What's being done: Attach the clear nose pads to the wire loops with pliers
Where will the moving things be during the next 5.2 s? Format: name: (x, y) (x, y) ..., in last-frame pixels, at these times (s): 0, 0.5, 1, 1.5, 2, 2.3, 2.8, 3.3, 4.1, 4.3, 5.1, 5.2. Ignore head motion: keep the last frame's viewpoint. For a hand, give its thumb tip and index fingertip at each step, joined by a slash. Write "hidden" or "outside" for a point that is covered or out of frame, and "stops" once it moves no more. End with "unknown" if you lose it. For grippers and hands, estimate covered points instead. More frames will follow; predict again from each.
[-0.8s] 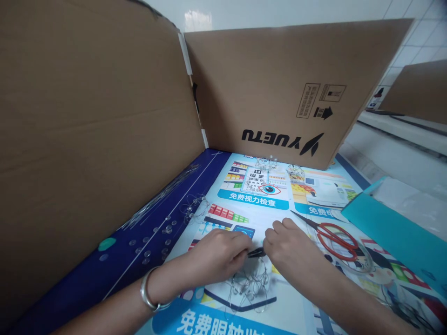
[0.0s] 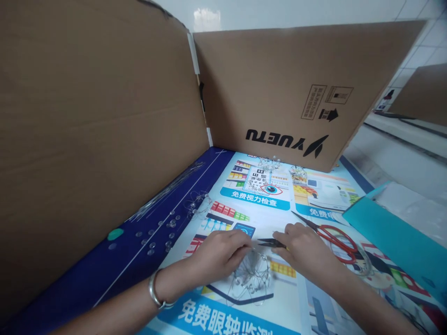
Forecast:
yellow-handled needle-nose pliers: (274, 243) (269, 249) (268, 252) (264, 255) (265, 255) (266, 256) (267, 259) (267, 260) (267, 260) (267, 261) (273, 246) (274, 244)
bunch of wire loops with clear nose pads: (251, 273) (250, 274) (250, 277) (249, 282) (250, 282) (251, 283) (256, 284) (259, 281) (260, 281) (259, 282) (251, 282) (249, 281)
left hand: (246, 248)/(250, 250) (245, 248)/(248, 249) (244, 250)/(249, 251) (246, 252)/(248, 256) (246, 256)/(247, 260) (247, 259)/(251, 262) (247, 276)/(257, 274) (248, 280)/(253, 279) (249, 284)/(255, 281) (248, 286)/(255, 281) (239, 261)/(244, 264) (238, 256)/(241, 262)
right hand: (278, 248)/(280, 242) (277, 249)/(281, 250) (279, 250)/(280, 251) (277, 253)/(277, 256) (280, 253)/(280, 257) (281, 255)/(279, 260) (284, 260)/(282, 266) (282, 258)/(281, 264) (282, 261)/(281, 265) (283, 260)/(282, 266) (276, 248)/(279, 248) (278, 246)/(279, 246)

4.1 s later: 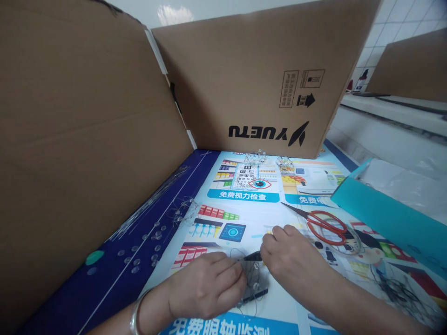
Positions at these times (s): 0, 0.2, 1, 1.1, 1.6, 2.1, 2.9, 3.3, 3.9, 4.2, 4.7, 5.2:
yellow-handled needle-nose pliers: (258, 256) (258, 257) (264, 240) (265, 238) (252, 288) (251, 294) (249, 293) (247, 293) (261, 259) (261, 251) stops
bunch of wire loops with clear nose pads: (251, 279) (251, 280) (242, 281) (239, 282) (228, 277) (226, 277) (225, 281) (225, 284) (226, 276) (228, 276) (232, 278) (232, 278)
left hand: (239, 285)/(246, 280) (238, 286)/(246, 280) (227, 263)/(233, 264) (226, 258)/(229, 263) (217, 243)/(222, 244) (226, 246)/(230, 248) (228, 248)/(231, 251) (230, 258)/(234, 260) (224, 241)/(227, 245) (225, 247)/(228, 249) (226, 254)/(231, 256) (222, 254)/(232, 255)
right hand: (273, 254)/(272, 259) (274, 254)/(273, 260) (268, 242)/(271, 241) (269, 239)/(270, 240) (265, 284)/(240, 274) (259, 289)/(235, 279) (257, 290)/(235, 278) (255, 289)/(236, 279) (263, 262)/(248, 246) (264, 255)/(256, 242) stops

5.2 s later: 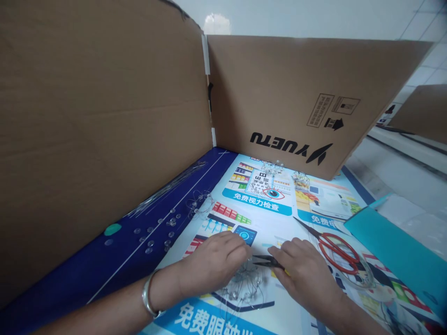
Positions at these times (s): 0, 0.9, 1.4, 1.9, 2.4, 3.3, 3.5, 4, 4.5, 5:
yellow-handled needle-nose pliers: (272, 262) (271, 264) (270, 268) (274, 265) (272, 268) (271, 268) (271, 267) (273, 262) (278, 249) (281, 246)
bunch of wire loops with clear nose pads: (244, 282) (245, 285) (244, 291) (241, 284) (242, 286) (243, 285) (242, 286) (245, 281) (245, 270) (244, 267)
left hand: (236, 256)/(246, 259) (240, 262)/(249, 265) (245, 271)/(250, 273) (240, 259)/(249, 262) (245, 266)/(252, 268) (245, 268)/(252, 270) (245, 267)/(252, 269) (243, 261)/(252, 265) (241, 245)/(246, 247) (237, 238)/(239, 243)
right hand: (277, 266)/(270, 252) (277, 268)/(270, 256) (277, 270)/(275, 268) (277, 270)/(276, 265) (276, 272)/(275, 269) (274, 272)/(274, 271) (274, 272)/(273, 268) (275, 267)/(274, 262) (276, 254)/(277, 243) (279, 250)/(277, 236)

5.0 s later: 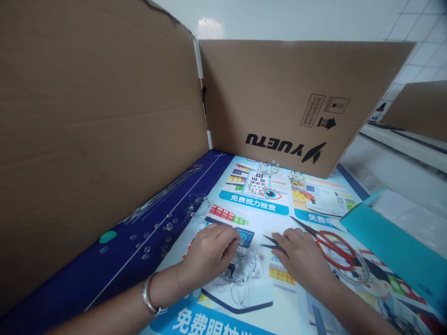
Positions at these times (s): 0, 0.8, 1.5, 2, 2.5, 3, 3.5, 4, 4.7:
bunch of wire loops with clear nose pads: (242, 268) (243, 268) (244, 267) (244, 266) (245, 267) (245, 267) (246, 266) (248, 262) (246, 245)
left hand: (234, 240)/(236, 245) (236, 240)/(238, 244) (237, 241)/(239, 244) (238, 241)/(239, 245) (237, 244)/(240, 246) (236, 244)/(239, 247) (237, 245)/(239, 247) (239, 244)/(241, 246) (242, 224)/(239, 228)
right hand: (277, 249)/(274, 236) (277, 247)/(273, 235) (278, 248)/(272, 237) (263, 255)/(256, 247) (266, 252)/(255, 243) (268, 254)/(259, 246) (269, 264)/(260, 244) (271, 257)/(261, 241) (264, 236)/(259, 225)

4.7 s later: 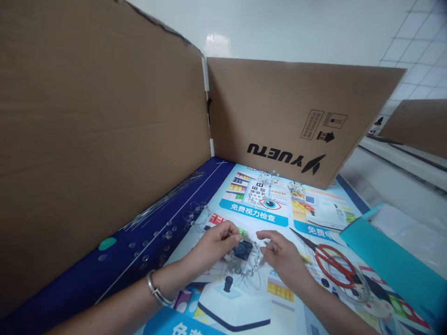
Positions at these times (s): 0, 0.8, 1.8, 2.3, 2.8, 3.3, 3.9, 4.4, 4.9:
bunch of wire loops with clear nose pads: (244, 258) (246, 223) (246, 223) (247, 227) stops
left hand: (241, 236)/(238, 240) (246, 205)/(241, 208) (242, 220)/(243, 215) (247, 221)/(246, 218) (243, 220)/(246, 217) (241, 220)/(245, 217) (243, 221)/(248, 217) (240, 212)/(244, 210) (228, 225)/(227, 227)
right hand: (262, 249)/(258, 237) (258, 212)/(253, 202) (261, 225)/(255, 206) (254, 220)/(253, 213) (255, 221)/(252, 216) (258, 222)/(253, 214) (260, 223)/(253, 214) (267, 217)/(261, 207) (267, 231)/(263, 222)

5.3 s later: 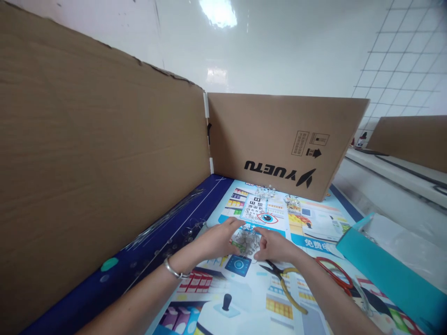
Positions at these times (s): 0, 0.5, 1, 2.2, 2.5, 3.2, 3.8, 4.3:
bunch of wire loops with clear nose pads: (247, 242) (245, 240) (243, 233) (244, 227) (247, 225) (243, 228) stops
left hand: (237, 252)/(248, 225) (238, 250)/(248, 225) (234, 239)/(242, 221) (228, 209)/(232, 195) (240, 254)/(247, 243) (245, 308)/(253, 307) (243, 315)/(252, 308) (242, 318)/(253, 310)
right hand: (258, 258)/(253, 227) (253, 254)/(250, 229) (249, 244)/(248, 232) (267, 220)/(264, 215) (264, 226)/(261, 221) (258, 228)/(256, 215) (262, 225)/(263, 220) (265, 224)/(266, 226)

